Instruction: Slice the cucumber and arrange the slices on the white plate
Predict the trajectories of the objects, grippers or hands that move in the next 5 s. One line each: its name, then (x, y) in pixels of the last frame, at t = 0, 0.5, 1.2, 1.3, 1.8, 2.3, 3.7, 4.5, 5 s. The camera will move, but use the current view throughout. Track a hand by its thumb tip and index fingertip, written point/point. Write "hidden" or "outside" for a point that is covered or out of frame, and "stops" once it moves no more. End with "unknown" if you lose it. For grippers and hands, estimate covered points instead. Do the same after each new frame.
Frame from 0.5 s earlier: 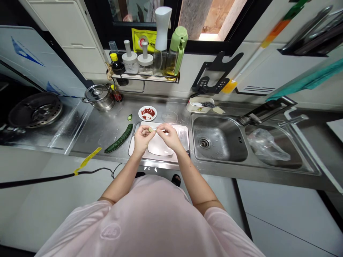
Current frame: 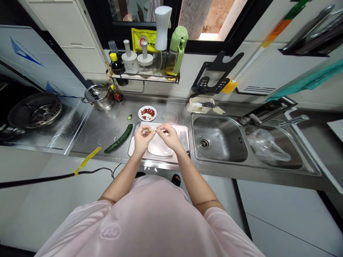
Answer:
thin cucumber slice: (153, 129) (152, 128) (162, 134) (162, 134) (168, 140) (170, 139) stops
left hand: (156, 132)/(150, 129) (155, 131)/(150, 128) (160, 135)/(158, 133) (162, 136)/(159, 134) (166, 142)/(164, 140) (167, 141)/(166, 141) (167, 145)/(171, 142) stops
right hand: (157, 130)/(157, 132) (157, 129)/(157, 132) (164, 135)/(166, 137) (165, 135)/(168, 137) (171, 140)/(173, 141) (172, 140)/(173, 140) (175, 141)/(176, 141) stops

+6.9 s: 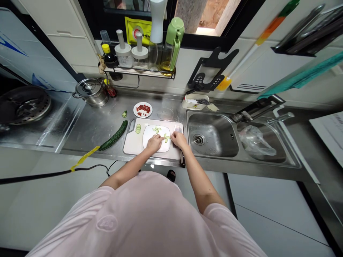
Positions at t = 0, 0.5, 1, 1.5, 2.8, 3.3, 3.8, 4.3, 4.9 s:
thin cucumber slice: hidden hidden hidden hidden (137, 131) (137, 131) (140, 128) (151, 128) (154, 128)
left hand: (160, 141)/(165, 138) (159, 142)/(163, 139) (159, 142)/(163, 139) (159, 142)/(163, 139) (138, 133)/(135, 131) (138, 133)/(136, 131) (141, 130)/(138, 128) (150, 130)/(148, 126) (151, 128)/(149, 124)
right hand: (172, 136)/(172, 137) (167, 137)/(169, 136) (167, 137)/(169, 137) (168, 135)/(170, 136) (168, 138)/(167, 140) (167, 140)/(167, 141) (166, 139)/(166, 140) (158, 127)/(156, 125) (156, 125)/(156, 127)

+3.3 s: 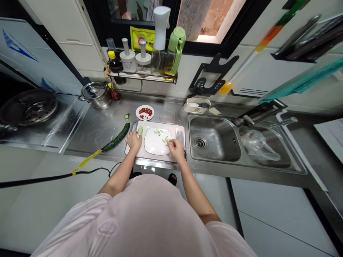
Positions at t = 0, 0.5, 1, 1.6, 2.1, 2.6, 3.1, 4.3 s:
thin cucumber slice: (139, 133) (142, 131) (153, 131) (156, 131) (157, 130) (157, 131) stops
left hand: (140, 136)/(138, 133) (143, 133)/(140, 130) (152, 132)/(150, 128) (153, 130)/(151, 127) (155, 126)/(157, 128) (157, 128)/(157, 126) (158, 132)/(156, 127) (159, 134)/(158, 127)
right hand: (169, 142)/(169, 143) (167, 141)/(167, 142) (160, 129)/(158, 127) (158, 128)/(158, 130) (160, 126)/(160, 128) (160, 128)/(159, 130) (160, 132)/(160, 133) (160, 135)/(160, 137)

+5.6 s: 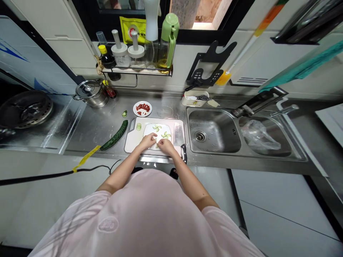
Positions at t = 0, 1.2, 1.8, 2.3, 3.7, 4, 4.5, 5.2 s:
left hand: (155, 141)/(157, 137) (155, 142)/(156, 140) (155, 142)/(156, 140) (155, 143)/(156, 141) (155, 143)/(156, 141) (154, 143)/(156, 141) (138, 131)/(138, 129) (138, 129)/(136, 128)

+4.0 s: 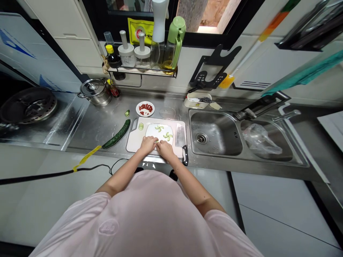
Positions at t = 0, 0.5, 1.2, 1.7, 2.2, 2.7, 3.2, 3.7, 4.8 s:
thin cucumber slice: hidden (140, 127) (141, 127) (140, 127) (146, 126) (155, 124) (157, 123) (157, 125) (156, 127)
left hand: (156, 143)/(158, 141) (141, 130)/(140, 129) stops
right hand: (157, 146)/(158, 146) (158, 145)/(158, 146) (166, 142)/(164, 142) (169, 145)/(167, 145) (168, 144)/(166, 144) (162, 126)/(161, 123) (158, 122)/(158, 124) (159, 121)/(159, 124) (158, 125)/(158, 127)

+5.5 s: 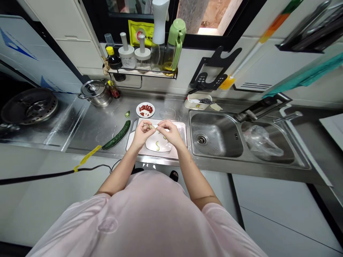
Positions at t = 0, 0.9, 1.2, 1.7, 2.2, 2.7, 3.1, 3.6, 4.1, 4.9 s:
thin cucumber slice: (154, 128) (155, 128) (156, 130) (157, 141) (158, 144) stops
left hand: (156, 130)/(151, 125) (157, 132)/(152, 126) (156, 134)/(154, 128) (154, 141)/(156, 139) (155, 145)/(156, 144) (155, 145)/(156, 145) (155, 145)/(155, 144) (154, 148)/(159, 146) stops
right hand: (158, 127)/(159, 130) (159, 129)/(160, 131) (159, 131)/(160, 133) (160, 140)/(161, 141) (160, 143)/(161, 145) stops

